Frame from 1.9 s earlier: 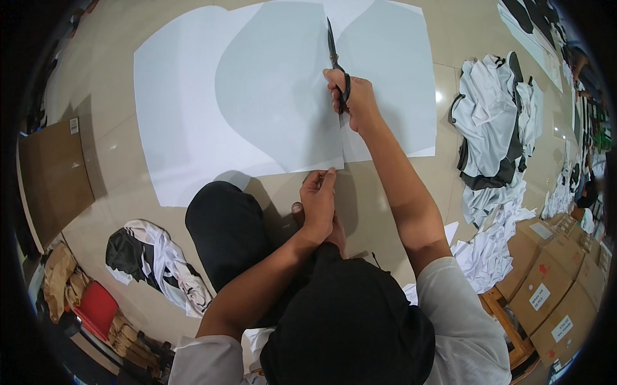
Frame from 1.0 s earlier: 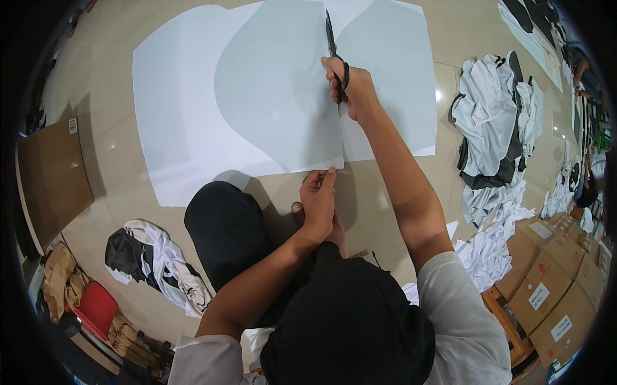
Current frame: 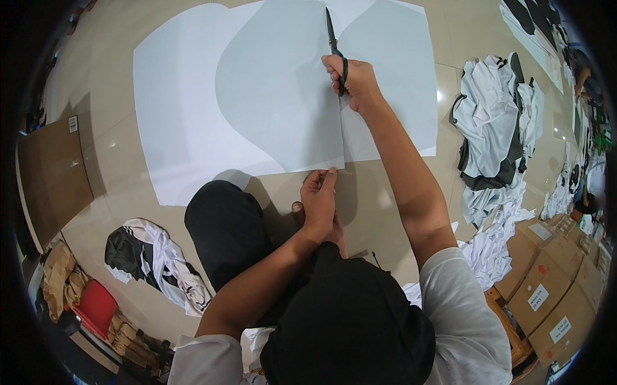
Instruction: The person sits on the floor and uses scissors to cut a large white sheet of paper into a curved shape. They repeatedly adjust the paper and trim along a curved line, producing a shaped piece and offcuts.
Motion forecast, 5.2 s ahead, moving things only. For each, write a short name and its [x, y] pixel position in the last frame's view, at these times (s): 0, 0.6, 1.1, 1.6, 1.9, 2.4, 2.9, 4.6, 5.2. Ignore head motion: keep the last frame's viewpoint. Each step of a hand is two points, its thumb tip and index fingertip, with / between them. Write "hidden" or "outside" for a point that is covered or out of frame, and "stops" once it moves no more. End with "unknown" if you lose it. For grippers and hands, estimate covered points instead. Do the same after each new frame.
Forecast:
black tailor scissors: [335, 50] [333, 37] [332, 38] [332, 29] [342, 24] [419, 187] [418, 218] [421, 231] [421, 231]
large white sheet with rounded edges: [241, 96] [241, 97] [241, 97] [241, 97] [240, 97] [234, 94] [234, 87] [201, 99] [207, 95]
smaller white rectangular sheet with grey curve: [390, 79] [390, 79] [390, 79] [390, 79] [390, 79] [390, 79] [390, 79] [387, 85] [373, 128]
left hand: [333, 168]/[335, 177] [333, 168]/[335, 176] [333, 168]/[336, 176] [332, 168]/[335, 176] [337, 169]/[340, 174] [278, 110]/[238, 77] [242, 99]/[201, 74] [302, 85]/[306, 65] [304, 70]/[294, 43]
right hand: [323, 58]/[331, 71] [321, 42]/[331, 55] [321, 48]/[330, 59] [321, 33]/[328, 47] [329, 25]/[336, 40] [399, 193]/[407, 206] [391, 223]/[405, 233] [418, 148]/[423, 148] [355, 218]/[358, 215]

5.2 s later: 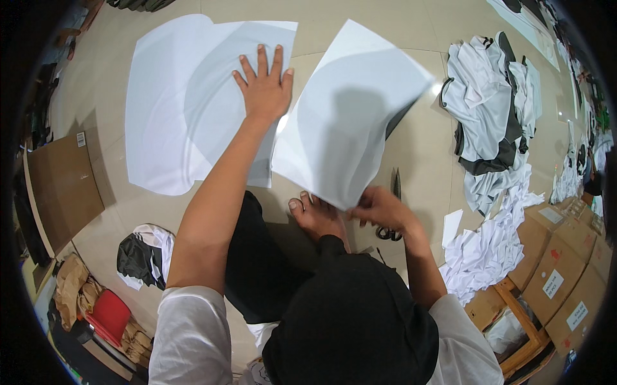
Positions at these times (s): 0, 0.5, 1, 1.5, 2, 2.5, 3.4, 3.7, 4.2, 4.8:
large white sheet with rounded edges: [202, 104] [260, 89] [277, 88] [310, 67] [313, 71] [308, 31] stops
smaller white rectangular sheet with grey curve: [349, 114] [375, 141] [400, 156] [433, 162] [495, 155] [431, 81] [302, 39] [308, 69] [315, 99] [321, 103]
left hand: [290, 72]/[278, 48] [352, 137]/[355, 110] [297, 37]/[264, 12] [310, 51]/[292, 21] [296, 78]/[284, 63] [304, 70]/[327, 61] [158, 82]/[168, 80] [228, 114]/[228, 114] [244, 138]/[240, 140] [247, 148]/[236, 156]
right hand: [352, 210]/[355, 208] [412, 102]/[427, 90] [439, 207]/[431, 169] [495, 275]/[498, 220] [536, 244]/[544, 185] [568, 172]/[562, 115] [445, 34]/[439, 32] [404, 81]/[404, 82] [398, 113]/[406, 111] [403, 128]/[412, 127]

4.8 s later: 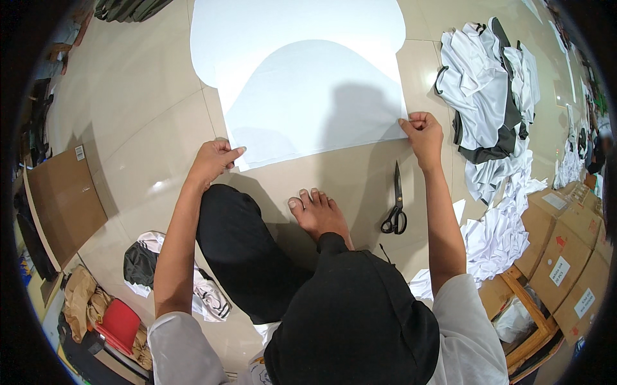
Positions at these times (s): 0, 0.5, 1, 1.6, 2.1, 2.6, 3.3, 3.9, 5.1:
large white sheet with rounded edges: [299, 27] [299, 27] [299, 27] [299, 27] [299, 27] [299, 27] [298, 31] [285, 39] [282, 44]
smaller white rectangular sheet with grey curve: [314, 100] [313, 101] [313, 102] [311, 102] [312, 102] [313, 102] [313, 103] [294, 113] [289, 121]
left hand: [245, 150]/[234, 158] [244, 152]/[233, 160] [244, 158]/[232, 164] [245, 162]/[231, 165] [246, 162]/[231, 165] [245, 162]/[229, 164] [236, 128]/[227, 136] [212, 141]/[205, 145] [207, 160]/[196, 156]
right hand: [400, 121]/[410, 119] [401, 122]/[411, 120] [402, 120]/[412, 120] [403, 121]/[411, 120] [403, 121]/[412, 120] [406, 123]/[415, 121] [402, 123]/[407, 123] [382, 139]/[392, 133] [379, 152]/[388, 145]

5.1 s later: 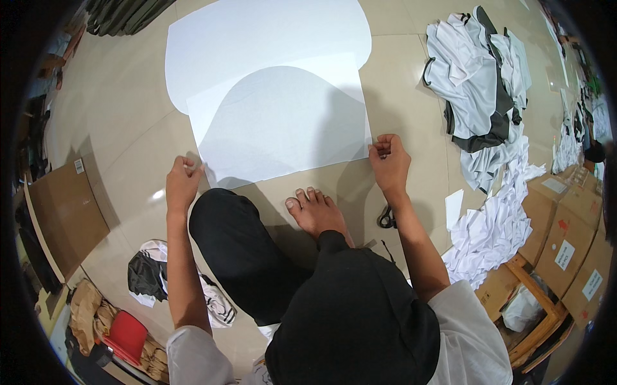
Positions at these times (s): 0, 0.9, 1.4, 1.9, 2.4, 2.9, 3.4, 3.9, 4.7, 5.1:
black tailor scissors: [388, 218] [388, 218] [388, 218] [388, 218] [396, 187] [396, 194] [379, 207] [363, 206] [362, 194] [359, 190]
right hand: [372, 148]/[380, 139] [365, 157]/[374, 148] [359, 157]/[368, 147] [365, 158]/[373, 148] [387, 206]/[395, 201] [387, 223]/[398, 212] [367, 230]/[367, 230] [357, 222]/[356, 229] [352, 210]/[353, 221] [351, 205]/[351, 217]

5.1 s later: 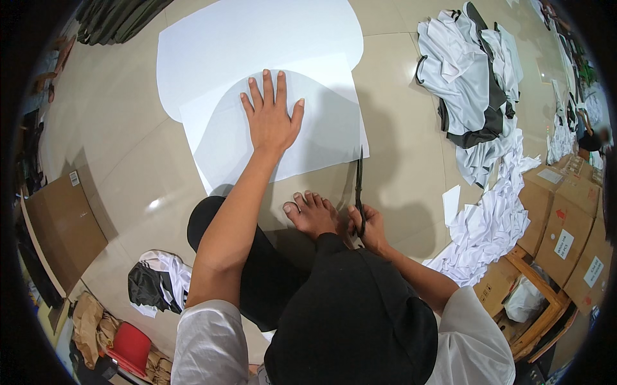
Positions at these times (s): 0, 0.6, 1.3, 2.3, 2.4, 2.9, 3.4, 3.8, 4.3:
black tailor scissors: [359, 192] [358, 192] [358, 192] [359, 182] [359, 183] [359, 176] [360, 173] [361, 168] [361, 166]
right hand: [349, 206]/[350, 218] [349, 207]/[349, 218] [349, 208]/[350, 218] [348, 199]/[349, 210] [348, 200]/[349, 210] [350, 191]/[351, 204] [349, 191]/[351, 202] [350, 187]/[353, 197] [350, 185]/[352, 195]

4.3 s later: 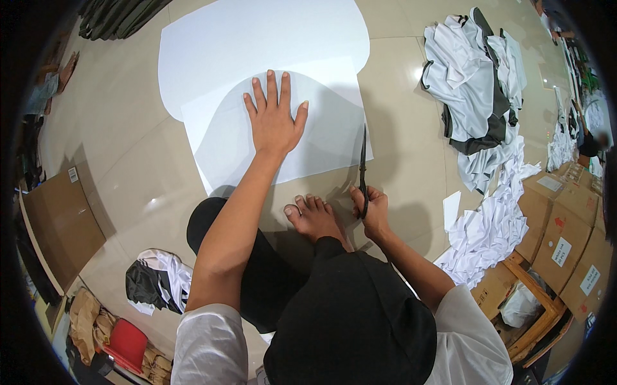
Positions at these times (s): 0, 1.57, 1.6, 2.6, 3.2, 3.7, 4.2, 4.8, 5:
black tailor scissors: [363, 170] [364, 159] [364, 159] [390, 177] [429, 187] stops
small white offcut strip: hidden hidden hidden [383, 158] [428, 163] stops
right hand: [351, 188]/[353, 198] [353, 176]/[356, 187] [353, 177]/[356, 188] [378, 192]/[381, 204] [416, 197]/[415, 209] stops

